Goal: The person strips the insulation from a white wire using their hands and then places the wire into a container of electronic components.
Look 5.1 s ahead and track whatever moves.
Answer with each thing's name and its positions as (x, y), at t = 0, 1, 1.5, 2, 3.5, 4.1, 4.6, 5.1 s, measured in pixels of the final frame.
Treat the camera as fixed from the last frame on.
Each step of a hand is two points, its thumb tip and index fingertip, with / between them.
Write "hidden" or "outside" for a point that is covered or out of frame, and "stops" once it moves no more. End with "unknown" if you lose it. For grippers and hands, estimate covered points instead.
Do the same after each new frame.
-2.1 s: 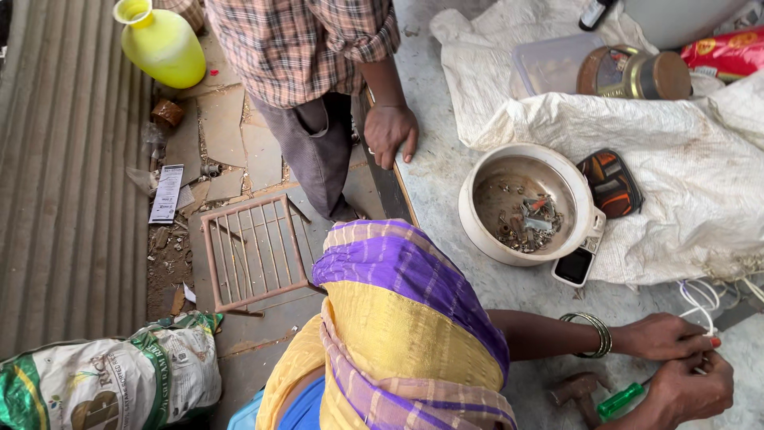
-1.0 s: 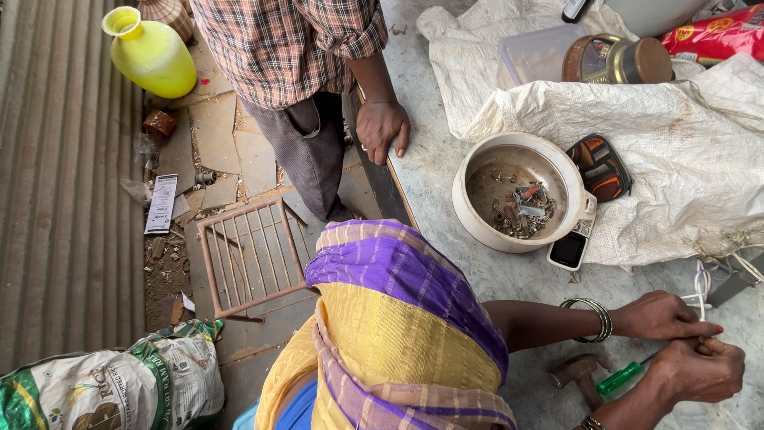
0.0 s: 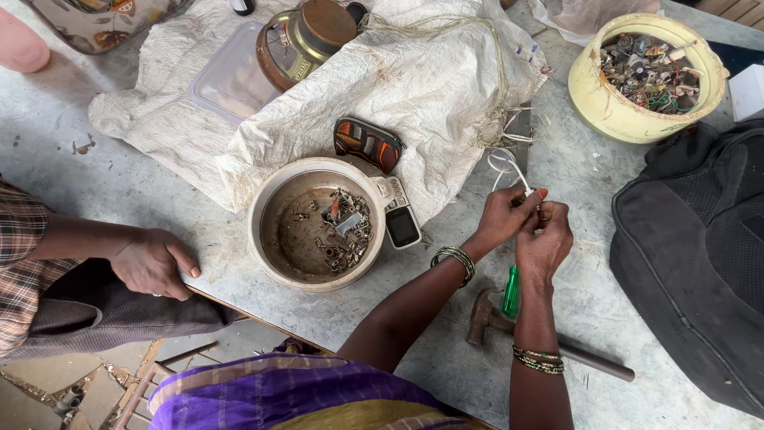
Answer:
left hand: (542, 194)/(531, 210) (534, 189)/(539, 193) (541, 191)/(537, 213) (527, 189)/(534, 188) (520, 182)/(513, 182) (519, 188)/(511, 184) stops
right hand: (534, 215)/(541, 211) (538, 208)/(542, 201) (535, 208)/(540, 205) (540, 206)/(545, 202) (378, 395)/(366, 370) (448, 338)/(431, 304) (443, 348)/(444, 338) (430, 385)/(434, 373)

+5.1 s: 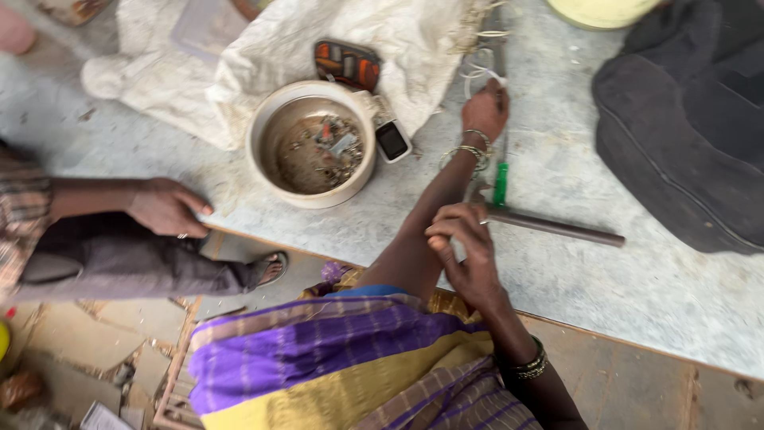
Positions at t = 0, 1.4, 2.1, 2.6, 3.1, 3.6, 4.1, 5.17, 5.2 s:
white wire: (481, 70) (456, 37) (457, 51) (439, 83) (422, 115) (405, 146) stops
pale yellow tub of electronic components: (603, 10) outside (558, 27) (544, 74) (516, 100) (518, 106) (514, 110) (499, 114) (499, 116)
green-handled screwdriver: (501, 177) (501, 177) (501, 177) (501, 177) (501, 177) (501, 177) (535, 214) (606, 316) (606, 316)
black backpack: (686, 125) (686, 125) (686, 125) (686, 125) (686, 125) (686, 125) (686, 125) (700, 178) (699, 178)
left hand: (504, 91)/(497, 89) (473, 63)/(466, 60) (471, 72)/(464, 63) (468, 120)/(455, 103) (434, 112)/(419, 98) (452, 149)/(445, 136) (472, 137)/(450, 127) (464, 140)/(419, 111) (463, 142)/(418, 113)
right hand: (425, 246)/(428, 238) outside (532, 51)/(539, 36) (514, 117)/(523, 101) (496, 152)/(501, 141) (496, 148)/(499, 134) (542, 236)/(540, 233) (667, 265)/(720, 274) (667, 266)/(719, 276)

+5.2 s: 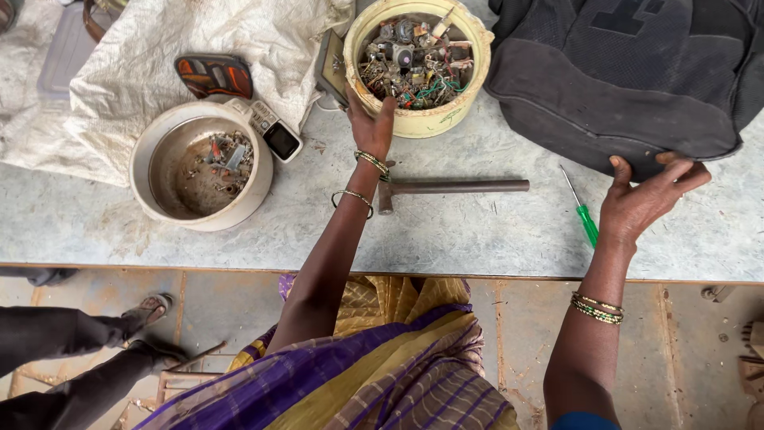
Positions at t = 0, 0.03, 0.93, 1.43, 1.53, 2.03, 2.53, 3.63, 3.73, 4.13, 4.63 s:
pale yellow tub of electronic components: (417, 64) (417, 67) (442, 61) (386, 144) stops
black backpack: (627, 74) (625, 74) (589, 86) (588, 76) (486, 161) stops
white pot with metal scraps: (201, 165) (201, 165) (201, 165) (201, 165) (201, 165) (205, 185) (265, 253) (322, 205) stops
claw hammer: (446, 188) (446, 188) (446, 188) (446, 188) (446, 188) (446, 188) (454, 207) (445, 205) stops
small grey metal bracket: (236, 156) (236, 156) (236, 156) (236, 156) (236, 156) (236, 156) (288, 257) (280, 227) stops
left hand: (393, 100)/(344, 84) (393, 103)/(343, 86) (443, 129)/(378, 77) (380, 142)/(369, 124) (320, 157)/(303, 139) (257, 211)/(240, 211) (288, 315)/(267, 311) (229, 144)/(245, 142) (238, 134)/(253, 135) (253, 134)/(261, 140) (266, 139)/(267, 150)
right hand: (613, 167)/(663, 161) (614, 168)/(663, 162) (629, 183)/(714, 185) (636, 179)/(726, 178) (652, 177)/(727, 177) (430, 233)/(434, 214) (434, 217)/(433, 204) (421, 205)/(418, 196) (385, 198)/(384, 192) (331, 205)/(317, 186) (323, 190)/(319, 183)

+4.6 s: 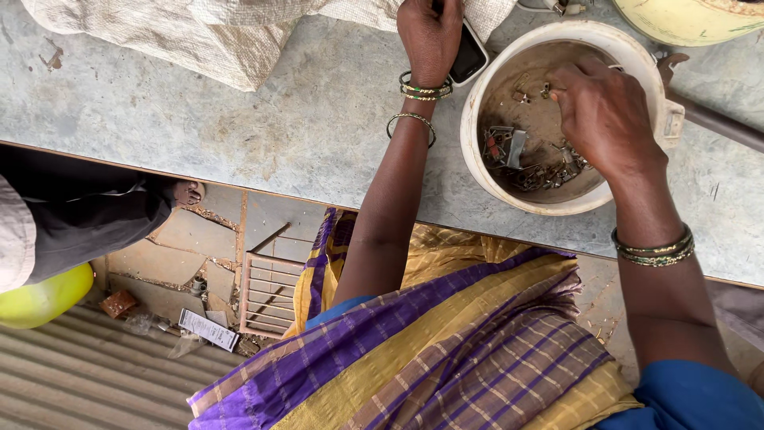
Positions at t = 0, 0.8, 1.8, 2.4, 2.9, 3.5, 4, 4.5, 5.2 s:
small grey metal bracket: (514, 148) (514, 148) (514, 148) (514, 148) (514, 148) (527, 163) (544, 145) (554, 153) (557, 112)
right hand: (562, 91)/(555, 79) (607, 91)/(600, 80) (532, 101)/(538, 96) (535, 95)/(526, 83) (509, 147)/(502, 125) (528, 133)/(544, 118) (536, 159)/(545, 124) (560, 153)/(549, 116) (586, 111)/(590, 75)

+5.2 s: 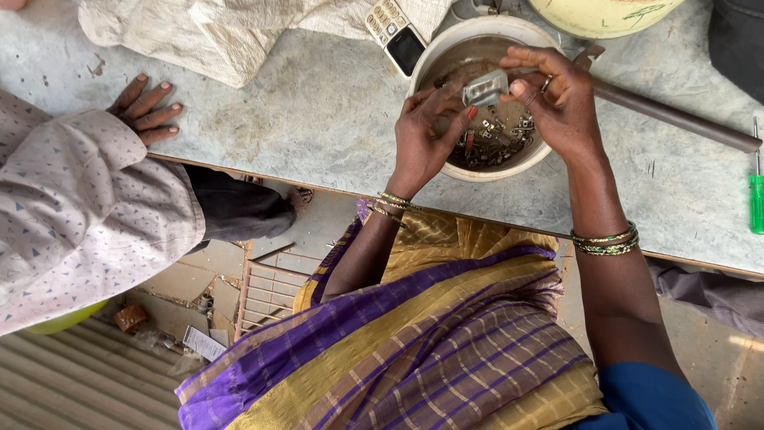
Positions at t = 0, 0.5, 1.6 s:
small grey metal bracket: (485, 88) (459, 76) (457, 77)
left hand: (474, 116)/(464, 84) (485, 117)/(477, 84) (480, 131)/(485, 128)
right hand: (508, 87)/(510, 56) (536, 61)/(539, 42) (538, 63)/(537, 50)

